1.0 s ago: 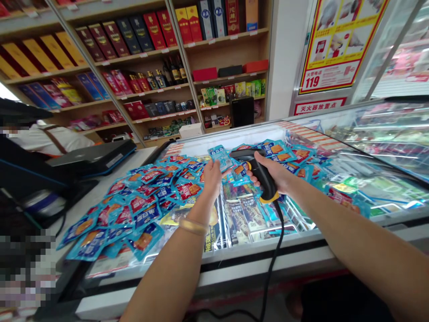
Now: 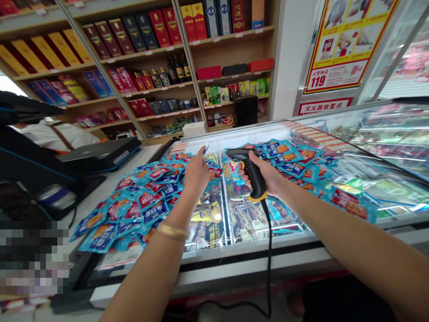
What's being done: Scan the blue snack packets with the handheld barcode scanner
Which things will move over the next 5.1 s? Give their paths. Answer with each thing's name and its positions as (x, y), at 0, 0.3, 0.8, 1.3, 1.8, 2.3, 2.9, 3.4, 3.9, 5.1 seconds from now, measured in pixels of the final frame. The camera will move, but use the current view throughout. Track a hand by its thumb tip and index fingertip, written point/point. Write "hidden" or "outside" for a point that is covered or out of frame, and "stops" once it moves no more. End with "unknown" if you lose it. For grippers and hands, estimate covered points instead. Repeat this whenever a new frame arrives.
black and yellow barcode scanner: (253, 173) (235, 175) (273, 161) (277, 163) (273, 174) (273, 175) (235, 177) (250, 167) (282, 157) (282, 158)
blue snack packet: (206, 150) (190, 172) hidden hidden hidden hidden hidden hidden hidden hidden
blue snack packet: hidden hidden (246, 170) (244, 170) (227, 158) (226, 158) (191, 162) hidden hidden hidden
left hand: (203, 160)/(205, 149) (204, 180)/(204, 179) (243, 172)/(237, 160) (238, 166)/(241, 166) (226, 158)/(231, 160) (226, 158)/(231, 161) (195, 173)/(200, 163) (217, 160)/(215, 149) (253, 146)/(250, 145) unknown
right hand: (249, 151)/(241, 165) (230, 153)/(223, 167) (268, 140)/(262, 154) (274, 138)/(265, 153) (260, 154)/(258, 168) (258, 155)/(259, 173) (231, 156)/(225, 171) (247, 148)/(239, 161) (281, 136)/(271, 148) (281, 136)/(272, 150)

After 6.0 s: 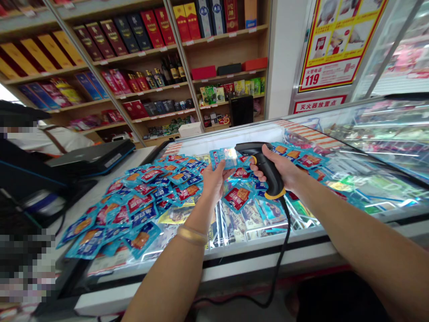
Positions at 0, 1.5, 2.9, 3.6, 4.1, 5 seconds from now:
black and yellow barcode scanner: (265, 166) (257, 164) (251, 174) (235, 171) (216, 175) (262, 161)
blue and red snack packet: (237, 196) (240, 192) (212, 172) (186, 158) hidden hidden
left hand: (227, 158)/(223, 160) (243, 203)/(238, 182) (212, 163)/(220, 165) (193, 158)/(187, 148) (175, 170)/(167, 161) (239, 182)/(242, 177)
right hand: (260, 144)/(253, 161) (254, 143)/(244, 157) (242, 152)/(236, 169) (230, 149)/(223, 165) (212, 152)/(203, 169) (261, 139)/(251, 154)

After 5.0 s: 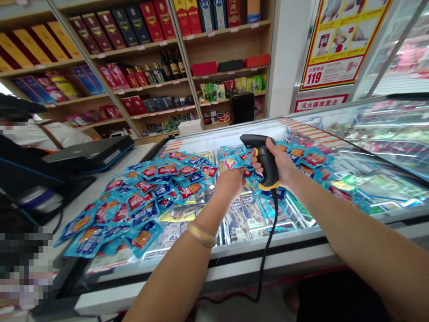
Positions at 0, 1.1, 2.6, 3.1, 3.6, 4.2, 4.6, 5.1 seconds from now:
black and yellow barcode scanner: (265, 159) (262, 164) (251, 162) (277, 153) (273, 156) (262, 170) (260, 170) (256, 170)
blue snack packet: (245, 179) (225, 155) hidden hidden hidden hidden hidden hidden
blue snack packet: hidden hidden hidden (256, 159) (244, 173) (221, 160) (220, 160) (197, 152)
left hand: (242, 180)/(245, 175) (229, 165)/(223, 163) (204, 166)/(202, 151) (264, 166)/(256, 153) (239, 181)/(247, 166) (223, 162)/(217, 161) (222, 163)/(217, 160) (196, 156)/(200, 149)
right hand: (265, 136)/(255, 151) (259, 139)/(251, 155) (248, 138)/(239, 154) (282, 126)/(268, 143) (275, 132)/(264, 148) (258, 146)/(249, 161) (256, 146)/(249, 165) (251, 146)/(244, 164)

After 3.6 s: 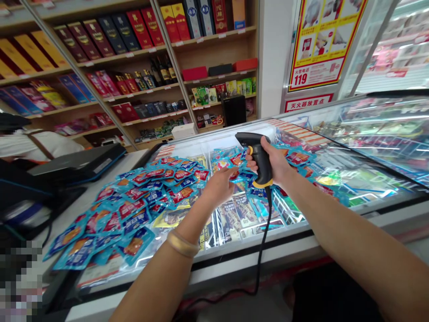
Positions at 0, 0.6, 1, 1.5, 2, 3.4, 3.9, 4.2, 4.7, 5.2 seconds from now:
black and yellow barcode scanner: (260, 157) (250, 171) (249, 172) (244, 172) (219, 180) (274, 153) (263, 170) (264, 170) (240, 172) (213, 188)
blue snack packet: (235, 175) (211, 164) (211, 164) (188, 157) hidden hidden hidden hidden hidden hidden
blue snack packet: hidden hidden hidden hidden hidden (241, 165) (225, 162) (225, 162) (180, 157) hidden
left hand: (230, 183)/(238, 168) (213, 165)/(208, 165) (213, 167)/(207, 164) (187, 162)/(191, 154) (158, 184)/(157, 171) (245, 164)/(241, 156) (219, 158)/(227, 161) (219, 158)/(227, 160) (183, 159)/(179, 149) (151, 179)/(142, 172)
right hand: (261, 134)/(250, 150) (245, 149)/(237, 164) (243, 149)/(237, 167) (238, 149)/(233, 167) (214, 156)/(208, 175) (277, 130)/(264, 146) (257, 147)/(248, 162) (257, 147)/(249, 163) (234, 148)/(226, 166) (204, 165)/(196, 182)

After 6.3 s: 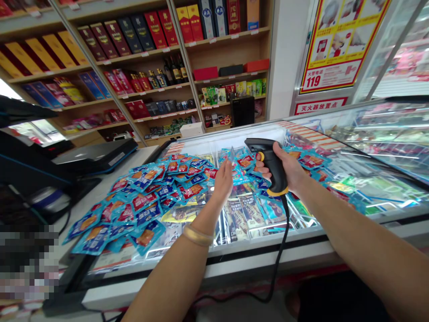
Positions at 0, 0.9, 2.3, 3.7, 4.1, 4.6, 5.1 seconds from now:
black and yellow barcode scanner: (272, 164) (269, 167) (283, 163) (288, 166) (282, 176) (280, 174) (222, 179)
blue snack packet: hidden hidden hidden (241, 157) (235, 153) (231, 153) (150, 168)
left hand: (234, 161)/(235, 161) (226, 158)/(236, 163) (252, 166)/(241, 153) (234, 157)/(245, 157) (230, 154)/(239, 153) (225, 153)/(233, 151) (154, 169)/(149, 162)
right hand: (271, 141)/(261, 155) (265, 145)/(255, 160) (280, 141)/(270, 156) (286, 144)/(275, 158) (273, 152)/(266, 170) (273, 151)/(264, 166) (216, 154)/(207, 173)

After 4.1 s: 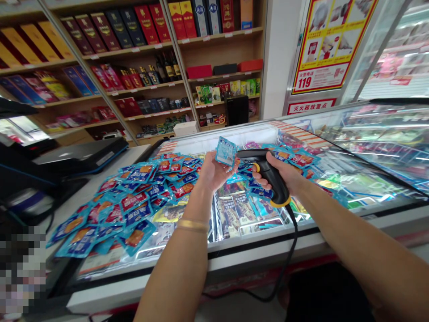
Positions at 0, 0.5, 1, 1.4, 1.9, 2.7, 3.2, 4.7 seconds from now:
black and yellow barcode scanner: (271, 174) (269, 173) (212, 178) (226, 172) (266, 155) (260, 163) (254, 171) (222, 177)
blue snack packet: (226, 152) (223, 153) (140, 168) hidden hidden hidden hidden hidden
blue snack packet: hidden hidden hidden hidden (241, 163) (224, 172) (215, 163) hidden
left hand: (221, 153)/(230, 152) (217, 152)/(225, 151) (144, 169)/(139, 162) (155, 164)/(151, 155) (243, 168)/(238, 156) (219, 176)/(226, 170) (209, 165)/(209, 162) (182, 182)/(181, 170)
right hand: (263, 152)/(257, 169) (263, 150)/(255, 165) (207, 153)/(198, 172) (222, 149)/(212, 165) (267, 135)/(256, 148) (257, 141)/(248, 155) (247, 148)/(239, 164) (216, 154)/(207, 170)

